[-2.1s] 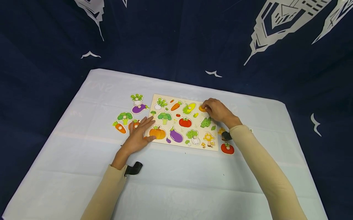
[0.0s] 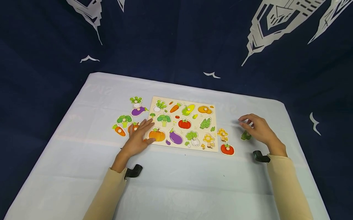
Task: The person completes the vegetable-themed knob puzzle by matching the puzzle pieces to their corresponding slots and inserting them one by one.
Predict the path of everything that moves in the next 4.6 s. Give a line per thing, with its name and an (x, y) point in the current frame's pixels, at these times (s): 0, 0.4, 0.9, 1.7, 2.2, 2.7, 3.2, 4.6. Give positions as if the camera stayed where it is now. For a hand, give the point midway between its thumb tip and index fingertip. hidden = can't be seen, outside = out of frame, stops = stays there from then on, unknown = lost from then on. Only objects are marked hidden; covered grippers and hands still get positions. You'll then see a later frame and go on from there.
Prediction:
green pea pod puzzle piece: (247, 135) (247, 135) (247, 136) (246, 136) (246, 135) (242, 133) (236, 131) (218, 126)
right hand: (243, 122) (250, 128) (251, 133) (251, 135) (251, 134) (247, 132) (242, 130) (224, 124)

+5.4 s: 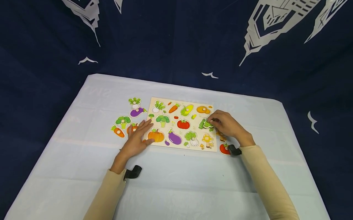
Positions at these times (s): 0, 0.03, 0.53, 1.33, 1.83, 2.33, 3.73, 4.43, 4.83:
right hand: (213, 122) (212, 122) (209, 123) (206, 124) (207, 124) (210, 123) (227, 134) stops

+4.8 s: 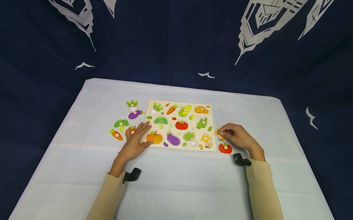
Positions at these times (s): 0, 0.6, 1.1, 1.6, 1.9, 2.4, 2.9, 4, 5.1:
yellow mushroom puzzle piece: (220, 134) (218, 133) (214, 134) (210, 137) (208, 138) stops
right hand: (224, 135) (222, 133) (218, 135) (214, 136) (211, 139) (209, 140) (208, 141) (208, 139) (229, 147)

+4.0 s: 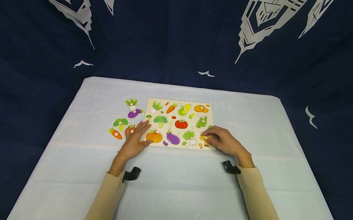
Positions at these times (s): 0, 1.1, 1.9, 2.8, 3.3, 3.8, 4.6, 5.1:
red tomato puzzle piece: (225, 148) (225, 148) (225, 147) (225, 146) (224, 145) (223, 140) (218, 133) (212, 129)
right hand: (208, 138) (228, 146) (229, 149) (228, 149) (228, 148) (227, 141) (220, 135) (215, 130)

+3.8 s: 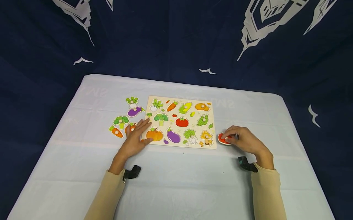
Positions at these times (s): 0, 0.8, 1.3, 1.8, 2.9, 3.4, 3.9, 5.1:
red tomato puzzle piece: (224, 139) (219, 132) (213, 127) (209, 125) (196, 120) (191, 120) (185, 122) (181, 122)
right hand: (228, 140) (221, 133) (216, 129) (211, 127) (199, 121) (193, 122) (187, 123) (183, 124)

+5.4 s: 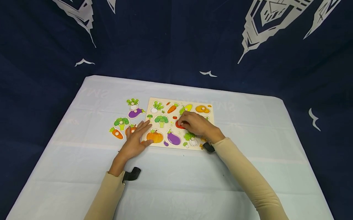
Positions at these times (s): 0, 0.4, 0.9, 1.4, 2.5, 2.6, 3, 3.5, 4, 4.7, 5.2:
right hand: (183, 126) (184, 124) (194, 120) (213, 117) (220, 121) unknown

